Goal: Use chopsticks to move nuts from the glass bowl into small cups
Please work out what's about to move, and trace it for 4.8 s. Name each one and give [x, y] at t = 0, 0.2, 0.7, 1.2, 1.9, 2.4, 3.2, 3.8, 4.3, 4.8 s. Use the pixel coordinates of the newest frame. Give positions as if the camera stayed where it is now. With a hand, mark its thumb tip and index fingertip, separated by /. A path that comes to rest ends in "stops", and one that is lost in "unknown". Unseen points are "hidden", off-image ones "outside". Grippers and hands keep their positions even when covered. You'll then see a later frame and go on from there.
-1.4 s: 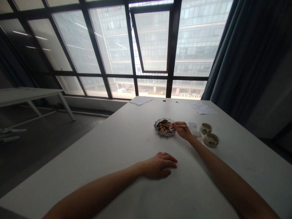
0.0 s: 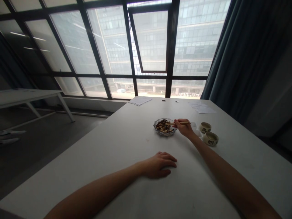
wooden chopsticks: [180, 123] [182, 120] [216, 107] [224, 114] [182, 122] [180, 125] [217, 107] [220, 115] [201, 111] [181, 124]
right hand: [173, 120]/[174, 125] [175, 116]/[176, 121] [210, 103]/[210, 105] [220, 111]/[219, 112] [176, 119]/[178, 124] [174, 123]/[174, 128] [211, 101]/[211, 105] [214, 112]/[216, 113] [194, 107]/[193, 111] [174, 122]/[175, 126]

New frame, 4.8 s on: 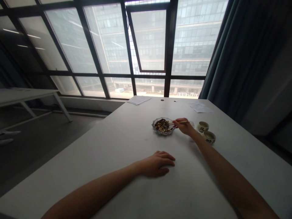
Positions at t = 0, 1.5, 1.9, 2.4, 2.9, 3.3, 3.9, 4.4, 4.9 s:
wooden chopsticks: [179, 123] [211, 116] [213, 113] [199, 120] [203, 119] [221, 110] [225, 127] [237, 140] [220, 141]
small translucent plastic cup: [193, 139] [193, 139] [193, 139] [193, 139] [193, 139] [193, 139] [196, 131] [198, 135] [199, 136]
left hand: [169, 173]/[176, 168] [168, 172]/[176, 168] [168, 173]/[176, 168] [168, 172]/[176, 168] [168, 173]/[176, 168] [190, 156]/[187, 136] [195, 141]/[192, 128] [194, 147]/[196, 132] [194, 147]/[198, 133]
right hand: [172, 121]/[173, 126] [201, 115]/[207, 115] [202, 111]/[204, 114] [188, 120]/[194, 123] [195, 116]/[199, 120] [210, 106]/[211, 110] [214, 123]/[213, 129] [221, 136]/[220, 145] [209, 143]/[210, 148]

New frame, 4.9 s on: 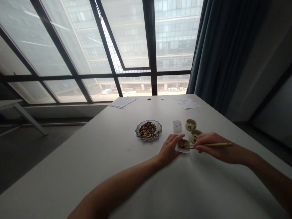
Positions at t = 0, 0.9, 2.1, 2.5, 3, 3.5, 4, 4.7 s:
wooden chopsticks: [208, 145] [206, 119] [170, 113] [159, 121] [158, 120] [163, 119] [159, 122] [186, 109]
small translucent plastic cup: [184, 145] [180, 141] [179, 145] stops
left hand: [183, 150]/[185, 136] [182, 149]/[177, 131] [168, 161]/[170, 152] [159, 165]/[164, 160] [160, 166]/[165, 160] unknown
right hand: [196, 149]/[199, 154] [196, 113]/[195, 119] [162, 107]/[162, 113] [151, 117]/[153, 121] [151, 117]/[153, 122] [157, 116]/[158, 120] [152, 119]/[153, 124] [178, 106]/[181, 109]

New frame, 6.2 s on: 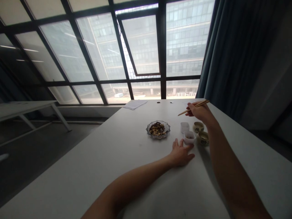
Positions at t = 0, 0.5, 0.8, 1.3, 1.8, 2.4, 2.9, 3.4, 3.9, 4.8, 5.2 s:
wooden chopsticks: [193, 108] [175, 117] [171, 123] [172, 121] [170, 123] [173, 119] [196, 111] [188, 111] [170, 122] [177, 114] [195, 113]
left hand: [196, 156]/[193, 146] [182, 159]/[183, 149] [171, 158]/[176, 152] stops
right hand: [187, 103]/[187, 108] [169, 114]/[171, 119] [166, 119]/[168, 124] [167, 118]/[168, 123] [165, 121]/[167, 124] [167, 116]/[169, 120] [190, 108]/[192, 110] [182, 108]/[183, 111] [162, 119]/[164, 124] [172, 110]/[173, 114] [188, 110]/[190, 113]

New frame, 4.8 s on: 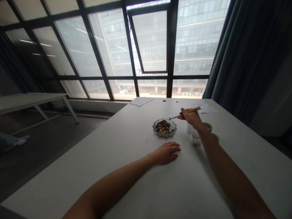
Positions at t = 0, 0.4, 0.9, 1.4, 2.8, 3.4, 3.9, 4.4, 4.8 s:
wooden chopsticks: [185, 113] [203, 112] [200, 109] [177, 121] [178, 122] [178, 121] [182, 117] [194, 115] [204, 113]
right hand: [180, 108]/[181, 113] [196, 109]/[199, 112] [193, 105]/[194, 109] [171, 119]/[172, 123] [173, 120]/[175, 121] [172, 119]/[174, 122] [178, 112]/[179, 118] unknown

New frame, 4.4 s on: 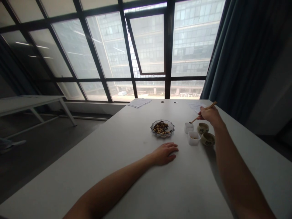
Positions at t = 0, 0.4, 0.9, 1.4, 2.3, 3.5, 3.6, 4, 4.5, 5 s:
wooden chopsticks: [191, 116] [201, 113] [176, 120] [175, 122] [177, 121] [223, 113] [223, 116] [222, 111] [182, 115] [175, 122]

